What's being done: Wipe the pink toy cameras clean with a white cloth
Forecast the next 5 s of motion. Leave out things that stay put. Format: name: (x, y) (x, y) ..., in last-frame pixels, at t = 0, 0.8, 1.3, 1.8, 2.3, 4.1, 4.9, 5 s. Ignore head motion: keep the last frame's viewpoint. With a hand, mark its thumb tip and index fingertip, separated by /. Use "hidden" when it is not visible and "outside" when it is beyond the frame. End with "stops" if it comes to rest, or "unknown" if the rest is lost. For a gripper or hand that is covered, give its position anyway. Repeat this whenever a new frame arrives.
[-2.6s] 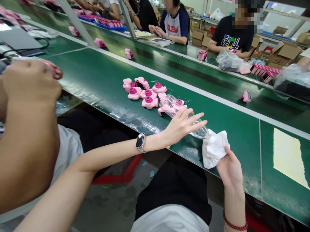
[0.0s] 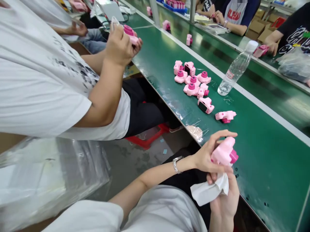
white cloth: hidden (250, 175) (222, 172) (225, 155) (249, 175) (261, 175) (262, 192) (265, 194)
pink toy camera: (225, 153) (213, 154) (214, 151) (218, 148) (222, 145) (223, 165) (223, 162) (223, 162)
left hand: (229, 181)/(232, 132) (211, 143)/(232, 153) (213, 140)/(233, 151) unknown

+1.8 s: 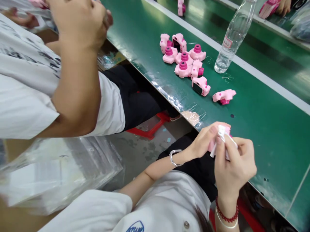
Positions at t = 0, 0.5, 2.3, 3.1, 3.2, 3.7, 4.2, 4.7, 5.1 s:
white cloth: (222, 139) (249, 157) (261, 156) (262, 172) (265, 175) (251, 158) (216, 161) (245, 149) (226, 134)
pink toy camera: (213, 130) (217, 129) (226, 146) (228, 143) (225, 146) (220, 140) (222, 139) (229, 137) (220, 133)
right hand: (220, 142)/(217, 140) (255, 152)/(244, 167) (271, 142)/(263, 159) (265, 176)/(256, 184) (253, 172)/(247, 180) (248, 158)/(244, 169) (219, 160)/(215, 165) (250, 146)/(243, 150) (229, 135)/(227, 131)

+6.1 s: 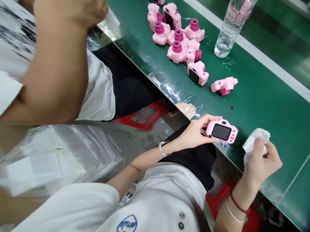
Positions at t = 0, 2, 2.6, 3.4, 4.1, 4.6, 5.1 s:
white cloth: (255, 142) (273, 159) (234, 138) (232, 148) (242, 162) (260, 148) (262, 139)
pink toy camera: (222, 131) outside stops
pink toy camera: (224, 85) (269, 101) (224, 127) (219, 132) (223, 133) (230, 154) (232, 155)
left hand: (221, 145)/(220, 122) (262, 116)/(277, 93) (226, 114)/(241, 122) (224, 126)/(244, 130) (213, 114)/(252, 132) (235, 153)/(256, 149) (234, 151)/(231, 155)
right hand: (257, 137)/(255, 138) (291, 148)/(280, 140) (236, 138)/(229, 138) (233, 140)/(229, 139) (249, 154)/(246, 154) (246, 149)/(244, 151) (258, 141)/(251, 143)

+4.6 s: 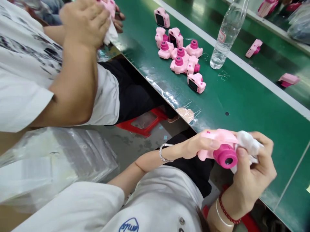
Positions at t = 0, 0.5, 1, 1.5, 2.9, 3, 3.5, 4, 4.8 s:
white cloth: (248, 146) (250, 138) (258, 150) (250, 148) (227, 139) (225, 141) (228, 137) (220, 143) (216, 139)
pink toy camera: (220, 148) (223, 151) (223, 152) (222, 153) (226, 132) (226, 130) (229, 126) (222, 125) (222, 123)
left hand: (223, 144)/(245, 146) (225, 146)/(224, 153) (221, 140)/(212, 151) (222, 152)/(237, 156) (223, 119)/(235, 124) (220, 112)/(237, 122) (218, 110)/(242, 117) (214, 105)/(232, 111) (218, 115)/(230, 111)
right hand: (237, 146)/(235, 149) (246, 139)/(242, 142) (255, 147)/(249, 140) (237, 151)/(242, 145) (217, 144)/(213, 145) (215, 145)/(212, 145) (221, 146)/(217, 149) (216, 142)/(212, 142) (212, 139)/(210, 143)

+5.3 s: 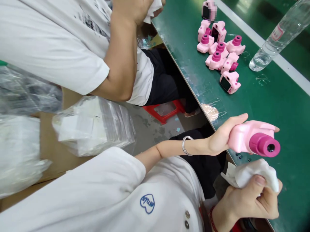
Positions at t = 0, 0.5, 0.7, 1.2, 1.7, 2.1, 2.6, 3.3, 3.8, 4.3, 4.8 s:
white cloth: (252, 174) (257, 176) (260, 178) (277, 146) (253, 136) (255, 134) (283, 167) (252, 144) (279, 163) (284, 147) (259, 156)
pink toy camera: (253, 139) (252, 137) (251, 135) (248, 133) (252, 134) (244, 130) (250, 136) (243, 138) (247, 138) (250, 147) (245, 144)
left hand: (248, 111)/(279, 129) (241, 110)/(282, 139) (236, 107)/(270, 138) (236, 115)/(261, 133) (241, 118)/(257, 137) (236, 119)/(253, 131) (238, 117)/(270, 143) (243, 122)/(251, 139) (241, 118)/(258, 140) (247, 123)/(260, 140) (249, 127)/(258, 145)
right hand: (253, 175)/(248, 179) (259, 177)/(249, 190) (265, 179)/(254, 186) (272, 142)/(273, 142) (250, 135)/(250, 134) (248, 135)/(249, 131) (290, 166)/(277, 175) (250, 146)/(249, 143) (277, 159)/(274, 162) (278, 146)/(280, 145) (257, 158)/(251, 155)

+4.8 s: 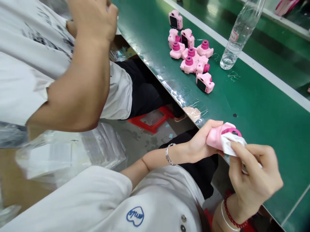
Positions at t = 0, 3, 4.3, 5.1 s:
white cloth: (233, 144) (234, 153) (233, 161) (214, 159)
pink toy camera: (222, 136) (203, 141) (216, 142) (232, 142)
left hand: (223, 120)/(233, 135) (198, 125)/(211, 130) (213, 135)/(224, 131) (232, 163)/(237, 127)
right hand: (233, 146)/(227, 145) (233, 149)/(232, 140) (242, 156)/(244, 147) (232, 144)/(232, 144)

